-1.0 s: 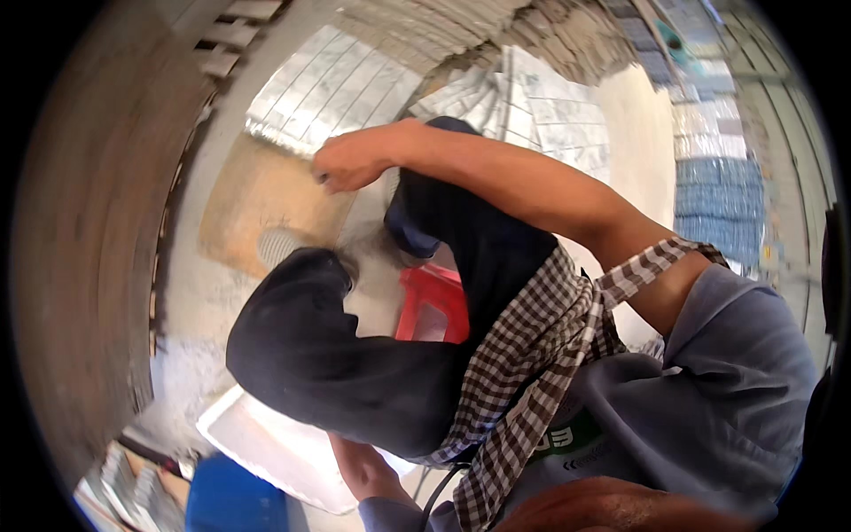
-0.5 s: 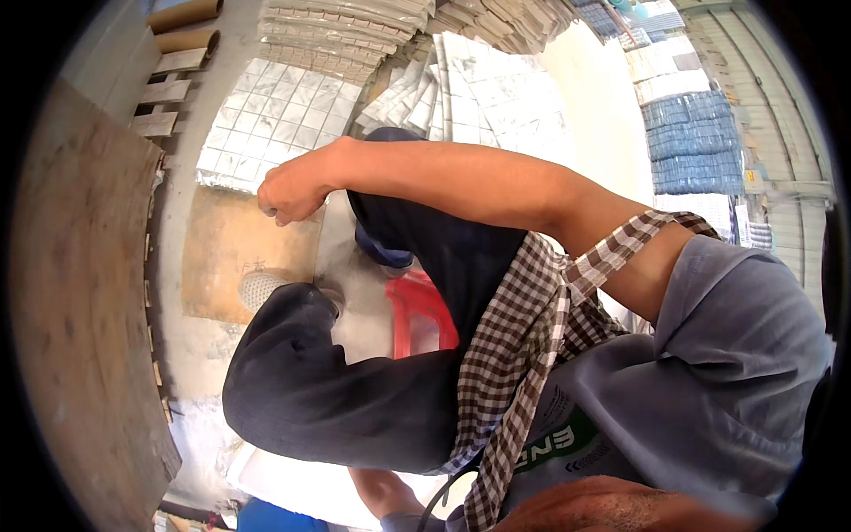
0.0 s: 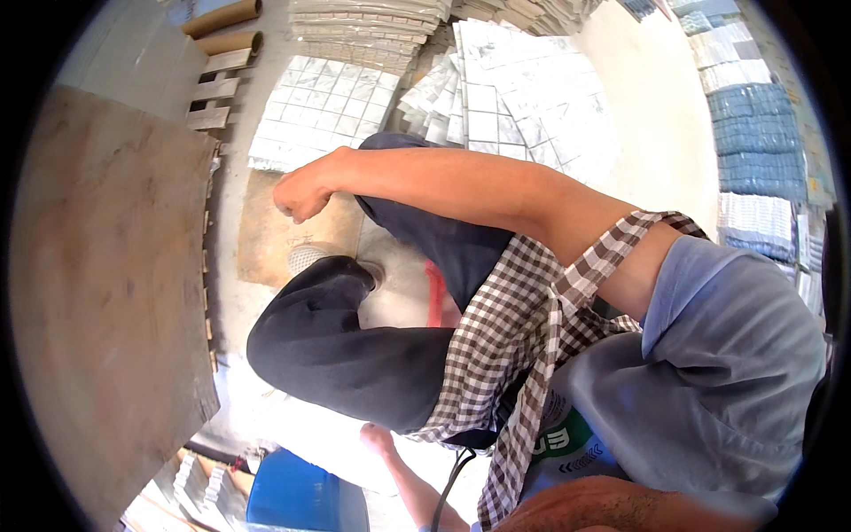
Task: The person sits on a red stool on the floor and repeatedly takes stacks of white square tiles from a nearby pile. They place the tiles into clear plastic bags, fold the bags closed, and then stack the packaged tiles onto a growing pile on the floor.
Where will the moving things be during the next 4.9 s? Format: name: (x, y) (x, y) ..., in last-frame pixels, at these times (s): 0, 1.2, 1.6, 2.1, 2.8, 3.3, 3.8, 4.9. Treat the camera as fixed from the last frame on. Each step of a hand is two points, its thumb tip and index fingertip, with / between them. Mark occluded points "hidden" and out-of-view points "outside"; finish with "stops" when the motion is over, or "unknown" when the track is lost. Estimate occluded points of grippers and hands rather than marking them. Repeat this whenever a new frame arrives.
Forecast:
clear plastic sheet: hidden (341, 478) (344, 474) (327, 476) (307, 465) (316, 469) (329, 443) (304, 452)
left hand: (367, 419)/(374, 424) (362, 512)/(363, 512) (384, 524)/(384, 527) (361, 494)/(353, 494) (324, 476)/(322, 454) (323, 475)/(320, 458) (361, 470)/(360, 463) (283, 478)/(277, 475)
right hand: (302, 216)/(311, 202) (270, 426)/(252, 403) (312, 458)/(317, 443) (330, 473)/(331, 462) (347, 467)/(351, 459) (319, 461)/(327, 453) (253, 407)/(262, 401) (312, 438)/(283, 433)

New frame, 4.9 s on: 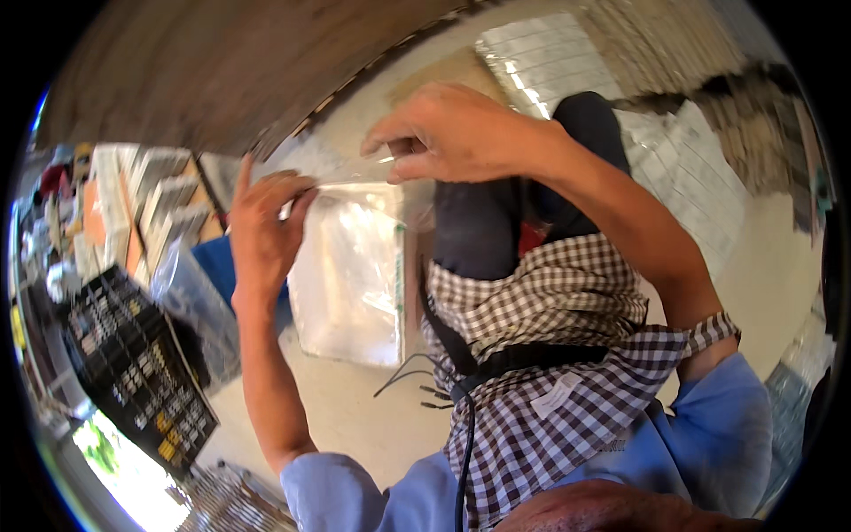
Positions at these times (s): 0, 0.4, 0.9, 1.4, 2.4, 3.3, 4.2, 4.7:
clear plastic sheet: (366, 186) (474, 65) (589, 80) (549, 77) (548, 81) (540, 86) (582, 65) (582, 65)
white marble mosaic tile sheet: (702, 189) (702, 189) (702, 189) (702, 189) (702, 189) (702, 189) (690, 234) (697, 211)
left hand: (308, 194)/(309, 184) (396, 36)/(391, 32) (542, 51)/(540, 55) (521, 61)/(519, 63) (494, 39)/(486, 40) (513, 51)/(512, 38) (544, 45)/(545, 42) (576, 76)/(571, 73)
right hand: (403, 173)/(380, 150) (581, 18)/(580, 19) (652, 56)/(651, 60) (596, 52)/(596, 54) (581, 22)/(583, 22) (568, 25)/(571, 29) (740, 187)/(742, 200) (750, 188)/(747, 187)

